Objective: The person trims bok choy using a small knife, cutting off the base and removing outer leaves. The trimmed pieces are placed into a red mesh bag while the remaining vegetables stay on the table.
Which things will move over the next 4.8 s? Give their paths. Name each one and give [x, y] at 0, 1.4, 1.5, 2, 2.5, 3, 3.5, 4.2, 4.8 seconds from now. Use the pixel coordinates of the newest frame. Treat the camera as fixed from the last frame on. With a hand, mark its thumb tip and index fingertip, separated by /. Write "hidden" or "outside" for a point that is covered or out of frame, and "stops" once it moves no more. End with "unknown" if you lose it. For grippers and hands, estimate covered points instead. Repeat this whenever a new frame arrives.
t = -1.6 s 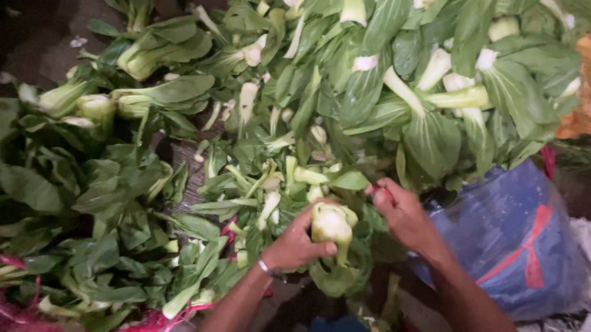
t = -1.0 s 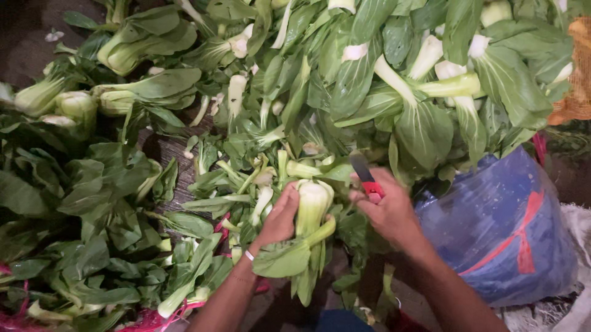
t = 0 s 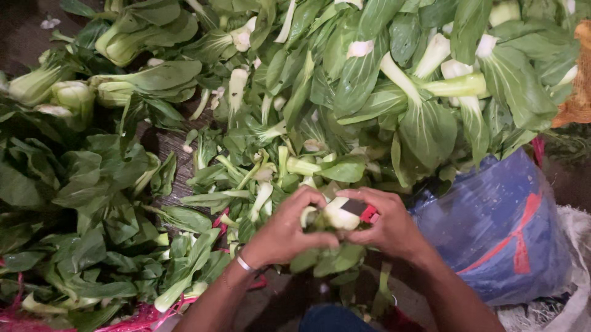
small knife with red handle: [363, 211] [380, 194] [385, 187] [409, 155] [407, 169] [339, 172] [314, 188] [313, 200] [335, 155]
bok choy head: [340, 221] [368, 218] [452, 86] hidden hidden hidden hidden hidden hidden
bok choy head: [146, 85] [146, 85] [146, 85] [155, 81] [185, 82] [261, 144] [289, 168] [287, 181] [294, 209]
left hand: [335, 240]/[321, 209] [228, 143]/[209, 129] [177, 112]/[155, 102] [134, 71]/[139, 101] [165, 68]/[157, 70] [282, 167]/[239, 124] [305, 195]/[275, 150] [301, 204]/[271, 160] [303, 232]/[298, 187]
right hand: [341, 237]/[340, 197] [368, 187]/[373, 165] [441, 104]/[443, 80] [397, 151]/[390, 127] [383, 176]/[384, 145] [334, 186]/[342, 170] [317, 203]/[340, 186] [313, 214]/[341, 198] [342, 166]/[364, 172]

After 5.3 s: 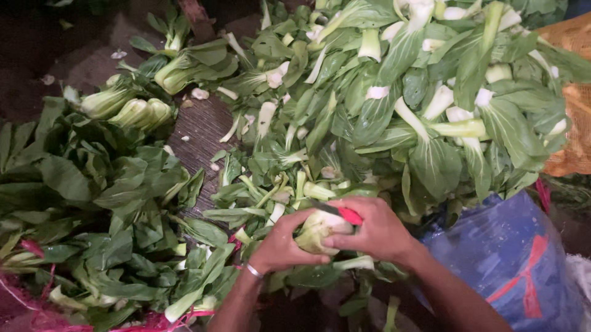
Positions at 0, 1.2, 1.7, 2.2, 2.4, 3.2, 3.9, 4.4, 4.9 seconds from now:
small knife with red handle: [341, 212] [367, 207] [383, 189] [376, 208] [424, 196] [334, 240] [342, 247] [383, 206] [341, 253]
bok choy head: [323, 232] [338, 225] [369, 247] [329, 217] [310, 216] [320, 215] [321, 231] [327, 229] [321, 261]
left hand: [327, 263]/[323, 211] [309, 233]/[305, 196] [303, 212]/[299, 189] [338, 249]/[327, 197] [320, 244]/[310, 194] [332, 232]/[307, 195] [335, 243]/[313, 208] [340, 250]/[324, 203] [250, 170]/[229, 154]
right hand: [328, 250]/[328, 208] [353, 250]/[344, 211] [366, 229]/[354, 217] [358, 232]/[361, 213] [397, 206]/[407, 200] [335, 254]/[348, 228] [344, 261]/[360, 240] [367, 225]/[362, 205] [330, 271]/[319, 249]

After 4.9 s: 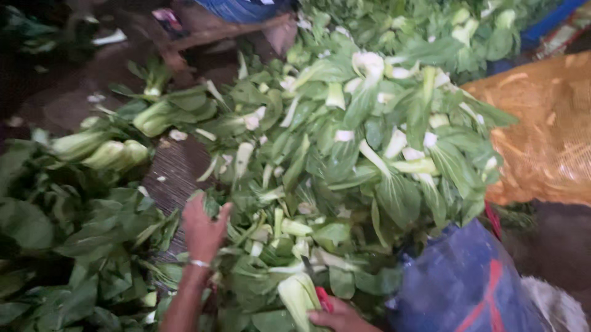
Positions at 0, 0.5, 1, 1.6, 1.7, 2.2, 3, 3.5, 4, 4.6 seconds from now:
small knife with red handle: [319, 290] [378, 143] [332, 232] [322, 263] [319, 265] [315, 276] [346, 234] [349, 253] [359, 233] [373, 205]
bok choy head: hidden [137, 204] [203, 208] [301, 244] [300, 245] [298, 260] [305, 257] [325, 269] hidden hidden
large bok choy head: hidden hidden hidden hidden hidden hidden hidden hidden [115, 218] [127, 234]
left hand: [227, 209]/[205, 195] [150, 207]/[148, 187] [214, 225]/[198, 194] [316, 265]/[297, 223] [314, 267]/[296, 226] [311, 276]/[297, 238] [309, 276]/[304, 232] [313, 256]/[314, 252] [148, 220]/[134, 217] [148, 248]/[86, 260]
right hand: [309, 310]/[297, 287] [350, 155]/[357, 142] [324, 246]/[322, 229] [317, 275]/[333, 264] [314, 277]/[334, 266] [311, 286]/[336, 273] [327, 250]/[322, 231] [333, 267]/[328, 251] [396, 148]/[387, 129] [361, 210]/[354, 195]

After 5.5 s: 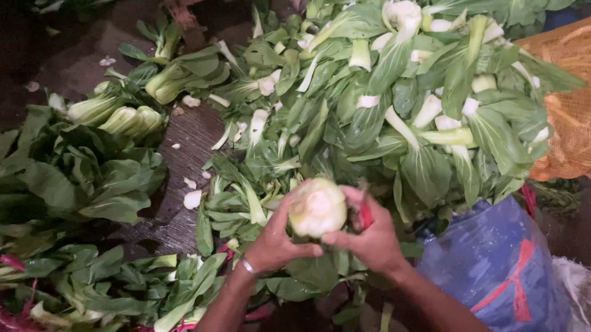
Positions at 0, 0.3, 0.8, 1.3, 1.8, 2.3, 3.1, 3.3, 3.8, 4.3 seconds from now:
small knife with red handle: [365, 210] [367, 228] [314, 238] [316, 240] [329, 227] [328, 234] [337, 232] [332, 236] [399, 219] [355, 207]
large bok choy head: [317, 211] [304, 213] [294, 203] [296, 221] [303, 214] [303, 220] [314, 217] [307, 223] [317, 241] [330, 257]
left hand: [323, 255]/[305, 185] [318, 236]/[288, 183] [314, 223]/[269, 183] [320, 241]/[271, 199] [322, 242]/[284, 192] [321, 244]/[285, 195] [332, 253]/[297, 194] [327, 249]/[291, 198] [324, 286]/[307, 210] [329, 292]/[323, 220]
right hand: [328, 238]/[338, 188] [330, 252]/[347, 207] [316, 252]/[331, 230] [319, 257]/[332, 232] [330, 241]/[342, 226] [330, 247]/[340, 232] [339, 243]/[349, 229] [335, 253]/[345, 237] [370, 255]/[381, 202] [339, 224]/[335, 213]

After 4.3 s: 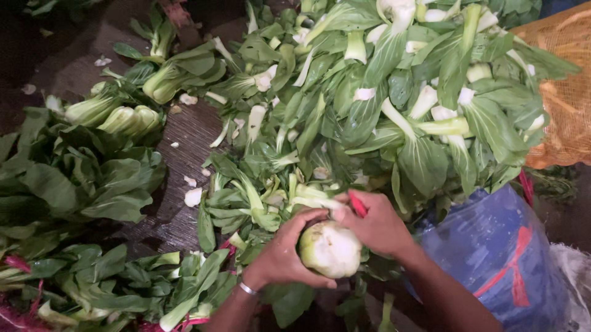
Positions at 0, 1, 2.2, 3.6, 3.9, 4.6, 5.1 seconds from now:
small knife with red handle: [354, 199] [353, 229] [336, 219] [328, 245] [329, 254] [330, 261] [326, 260]
large bok choy head: [330, 249] [323, 228] [309, 222] [307, 234] [307, 239] [307, 231] [309, 231]
left hand: [329, 283]/[323, 214] [331, 256]/[314, 192] [306, 249]/[300, 189] [308, 272]/[318, 221] [307, 278]/[318, 223] [319, 260]/[306, 202] [322, 256]/[303, 204]
right hand: [338, 216]/[335, 206] [326, 265]/[348, 210] [322, 254]/[327, 223] [324, 257]/[345, 240] [329, 268]/[353, 249] [331, 275]/[351, 256] [323, 273]/[345, 256]

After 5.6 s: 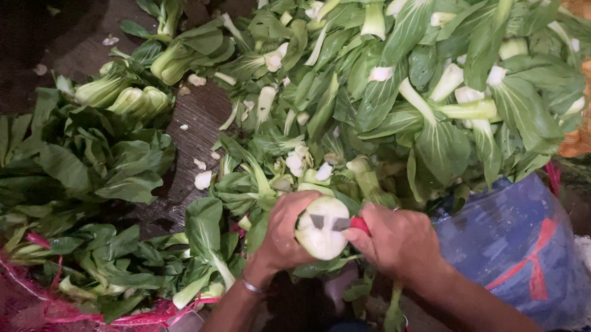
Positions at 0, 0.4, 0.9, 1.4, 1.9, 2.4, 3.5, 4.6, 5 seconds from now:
small knife with red handle: [350, 223] [387, 161] [355, 208] [493, 24] [396, 146] [390, 169] [407, 163] [347, 213] [343, 218]
large bok choy head: [323, 228] [315, 231] [327, 219] [433, 54] hidden hidden hidden hidden hidden
small bok choy head: [127, 101] [127, 101] [127, 101] [127, 101] [127, 101] [127, 101] [143, 97] [326, 195] [325, 203]
loose bok choy leaf: [206, 237] [206, 237] [206, 237] [206, 237] [224, 202] [244, 171] [257, 223] stops
left hand: [334, 242]/[315, 196] [337, 246]/[310, 194] [323, 214]/[316, 181] [213, 177]/[187, 174] [239, 209]/[222, 180] [252, 182]/[242, 161] [141, 89]/[126, 76] [335, 209]/[316, 181] [331, 209]/[315, 189]
right hand: [342, 238]/[369, 231] [386, 174]/[393, 177] [337, 224]/[334, 192] [507, 8]/[478, 21] [375, 150]/[386, 123] [373, 177]/[371, 154] [392, 173]/[393, 152] [338, 223]/[358, 211] [335, 230]/[358, 221]

